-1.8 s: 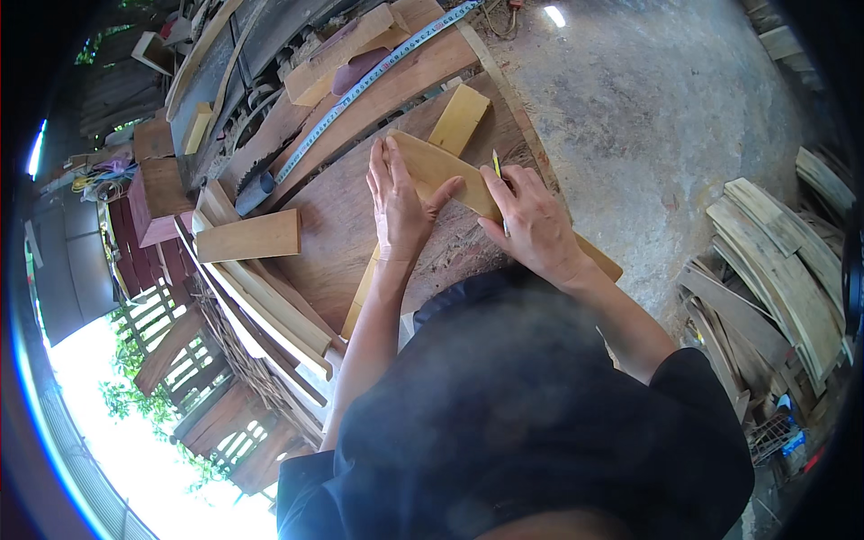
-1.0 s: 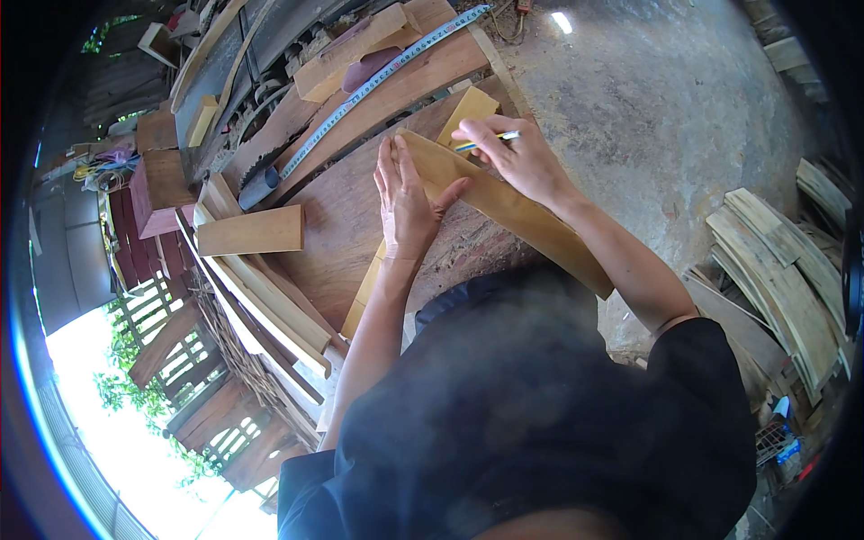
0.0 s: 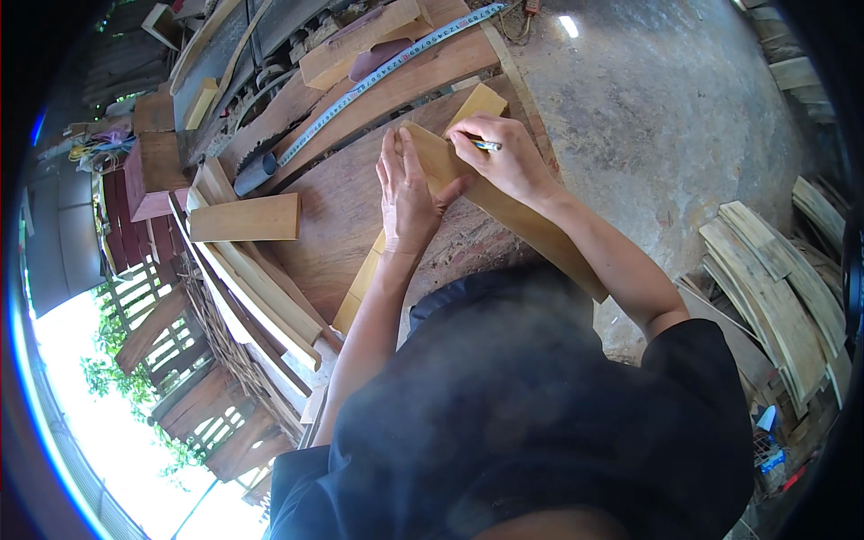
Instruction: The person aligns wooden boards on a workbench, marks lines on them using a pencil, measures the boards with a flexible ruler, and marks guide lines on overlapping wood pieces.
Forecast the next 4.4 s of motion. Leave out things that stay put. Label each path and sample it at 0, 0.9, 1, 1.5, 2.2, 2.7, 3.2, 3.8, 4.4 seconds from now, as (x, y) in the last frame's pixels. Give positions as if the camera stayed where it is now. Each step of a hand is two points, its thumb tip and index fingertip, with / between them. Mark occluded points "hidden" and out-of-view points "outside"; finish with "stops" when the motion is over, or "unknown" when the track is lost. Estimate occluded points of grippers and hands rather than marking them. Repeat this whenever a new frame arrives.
yellow pencil: (483, 144) (510, 169) (512, 166) (488, 149) (518, 167) (536, 185) (546, 175) stops
narrow plain wooden slat: (505, 208) (503, 206) (503, 206) (504, 205) (477, 177) (489, 157) (499, 144) stops
right hand: (455, 139)/(455, 137) (484, 161)/(484, 157) (485, 158)/(484, 153) (462, 141)/(461, 137) (500, 211)/(504, 164) (511, 194)/(516, 152) (519, 181)/(524, 143) stops

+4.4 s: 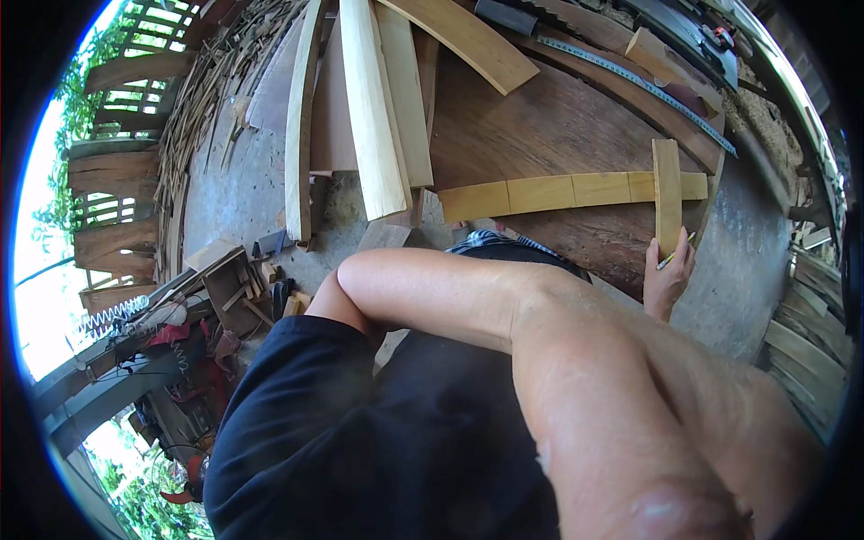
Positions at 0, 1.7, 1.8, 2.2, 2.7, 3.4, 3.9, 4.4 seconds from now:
yellow pencil: (675, 252) (610, 180) (606, 179) (646, 220) (639, 245) (648, 250) stops
narrow plain wooden slat: (668, 209) (578, 162) (580, 165) (553, 132) (536, 110) stops
left hand: (745, 369)/(780, 427) (590, 162)/(593, 165) (577, 156)/(584, 163) (524, 124)/(530, 131) (514, 123)/(531, 132) (522, 212)/(523, 173) (529, 210)/(530, 172) (506, 212)/(512, 159)
right hand: (656, 241)/(684, 225) (594, 194)/(617, 150) (587, 192)/(608, 146) (628, 212)/(652, 183) (624, 240)/(644, 216) (635, 238)/(656, 222) (639, 238)/(663, 224) (643, 237)/(663, 223)

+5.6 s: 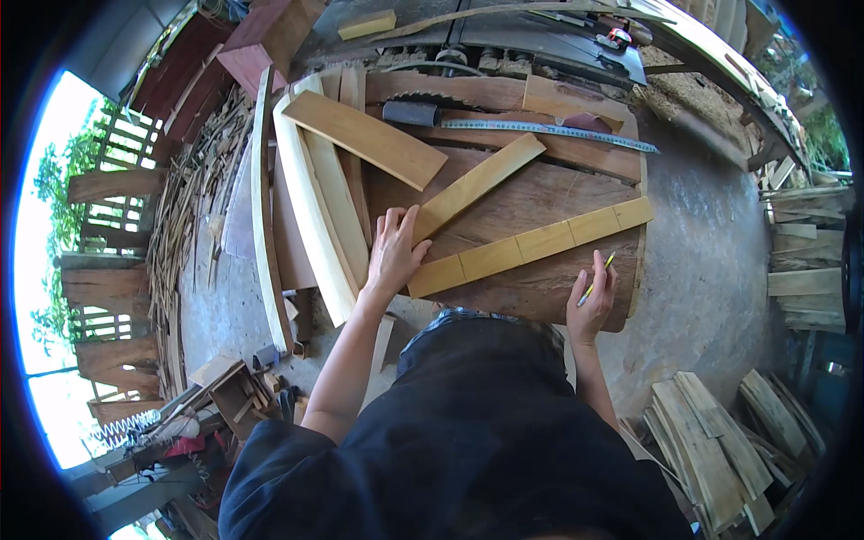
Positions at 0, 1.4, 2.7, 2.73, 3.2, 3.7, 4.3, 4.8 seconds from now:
yellow pencil: (595, 281) (598, 282) (635, 259) (635, 257) (628, 255) (630, 252) (597, 139) (578, 111)
wide wooden board: (365, 138) (542, 234) (534, 244) stops
left hand: (426, 242)/(414, 206) (455, 251)/(463, 238) (454, 305)/(438, 246) (453, 304)/(438, 246) (454, 305)/(440, 245) (450, 305)/(441, 244) (453, 305)/(433, 248) (459, 304)/(412, 281)
right hand: (585, 273)/(599, 251) (588, 272)/(600, 254) (625, 245)/(643, 229) (626, 243)/(644, 227) (620, 240)/(641, 223) (619, 241)/(637, 223) (594, 161)/(582, 144) (574, 132)/(567, 126)

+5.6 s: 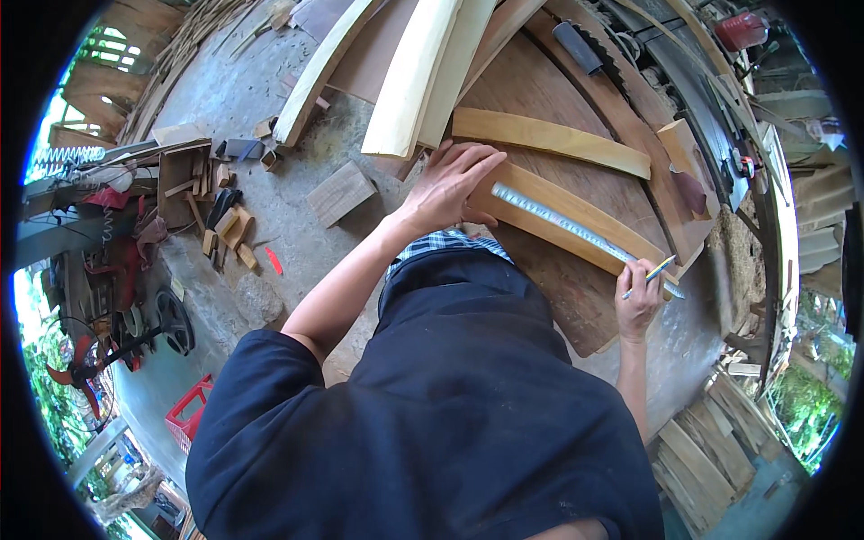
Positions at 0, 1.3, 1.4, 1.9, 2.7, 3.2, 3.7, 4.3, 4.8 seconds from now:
yellow pencil: (649, 275) (693, 305) (689, 306) (681, 312) (679, 326) (670, 319) (674, 309) (693, 320) (694, 317)
wide wooden board: (567, 219) (583, 196) (582, 193) (585, 188) (584, 234) (583, 235) (593, 241) (630, 274) (629, 262)
flexible measuring ruler: (591, 238) (666, 222) (663, 227) (669, 232) (677, 245) (655, 242) (649, 235) (689, 248) (725, 248)
left hand: (485, 222)/(503, 154) (502, 166)/(494, 156) (504, 154)/(496, 149) (503, 167)/(501, 143) (507, 182)/(507, 176) (498, 210)/(506, 170) (486, 239)/(512, 175) (512, 250)/(512, 232) (510, 250)/(512, 233)
right hand: (629, 266)/(631, 261) (680, 283)/(685, 280) (676, 285)/(682, 281) (670, 289)/(675, 287) (671, 302)/(677, 301) (658, 296)/(663, 294) (660, 289)/(665, 287) (681, 301)/(685, 299) (686, 293)/(690, 291)

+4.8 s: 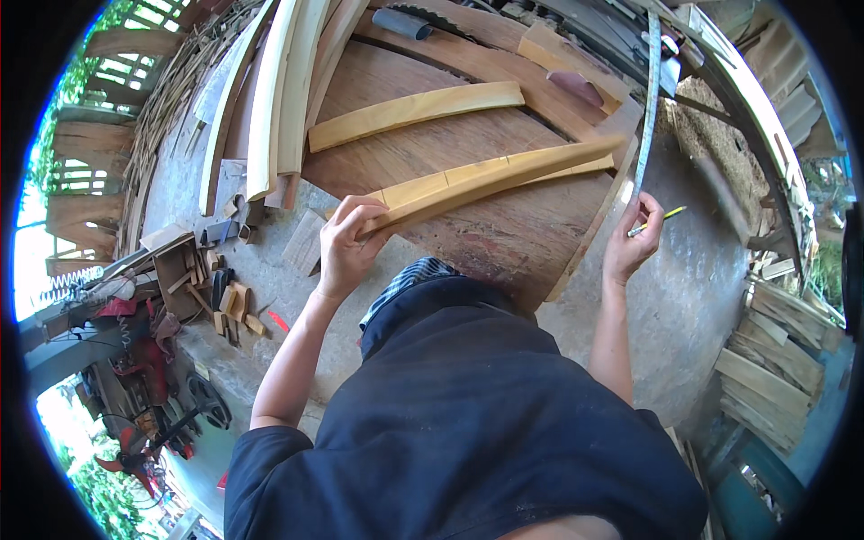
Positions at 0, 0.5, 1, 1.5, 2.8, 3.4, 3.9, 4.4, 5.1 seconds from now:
yellow pencil: (656, 221) (637, 192) (627, 197) (645, 195) (605, 190) (567, 212) (545, 213) (539, 212) (537, 211)
wide wooden board: (493, 184) (462, 179) (479, 177) (478, 196) (450, 188) (446, 177) stops
flexible measuring ruler: (649, 124) (597, 98) (584, 116) (596, 97) (521, 121) (486, 188) (467, 198) stops
left hand: (393, 229)/(383, 212) (385, 175)/(382, 179) (420, 219)/(401, 156) (427, 229)/(420, 190) (417, 212)/(431, 148) (399, 207)/(361, 149) (341, 194)/(331, 180) (345, 183)/(343, 181) (379, 209)/(367, 181)
right hand: (633, 198)/(638, 194) (609, 173)/(613, 170) (600, 180)/(603, 175) (619, 177)/(622, 172) (576, 180)/(577, 174) (541, 209)/(538, 202) (522, 214)/(513, 204) (516, 213)/(504, 204) (515, 217)/(500, 203)

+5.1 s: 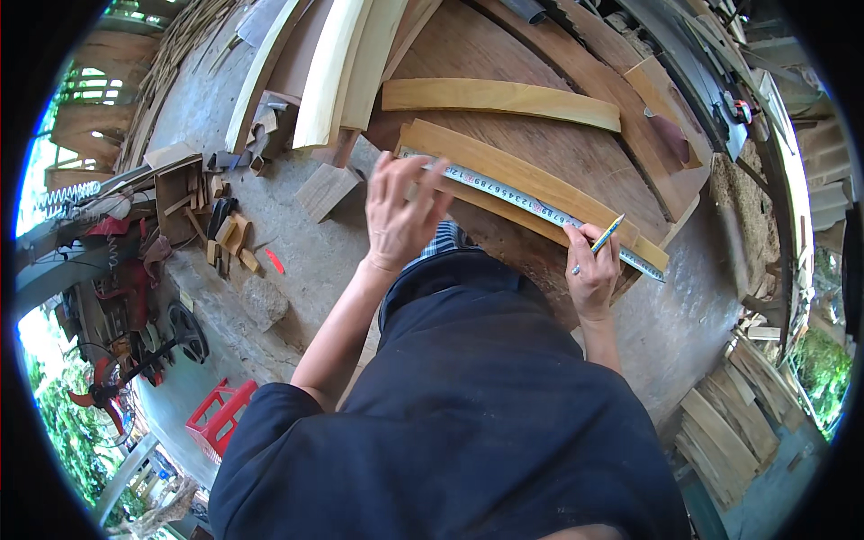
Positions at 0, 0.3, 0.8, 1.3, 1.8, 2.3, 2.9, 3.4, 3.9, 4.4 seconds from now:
yellow pencil: (601, 242) (600, 242) (604, 242) (599, 229) (516, 180) (515, 173) (510, 174) (511, 173) (510, 173) (613, 193)
flexible measuring ruler: (537, 207) (537, 207) (539, 207) (539, 209) (521, 198) (505, 191) (499, 188) (499, 187) (495, 184) (539, 206)
left hand: (446, 194)/(445, 162) (460, 209)/(467, 176) (463, 208)/(470, 178) (463, 206)/(466, 177) (460, 200)/(464, 170) (456, 197)/(457, 170) stops
right hand: (576, 239)/(570, 224) (576, 238)/(569, 225) (578, 238)/(573, 225) (581, 231)/(587, 207) (511, 171)/(508, 174) (501, 168)/(497, 167) (498, 170)/(495, 165) (497, 168)/(495, 164) (497, 168)/(495, 162) (614, 179)/(598, 180)

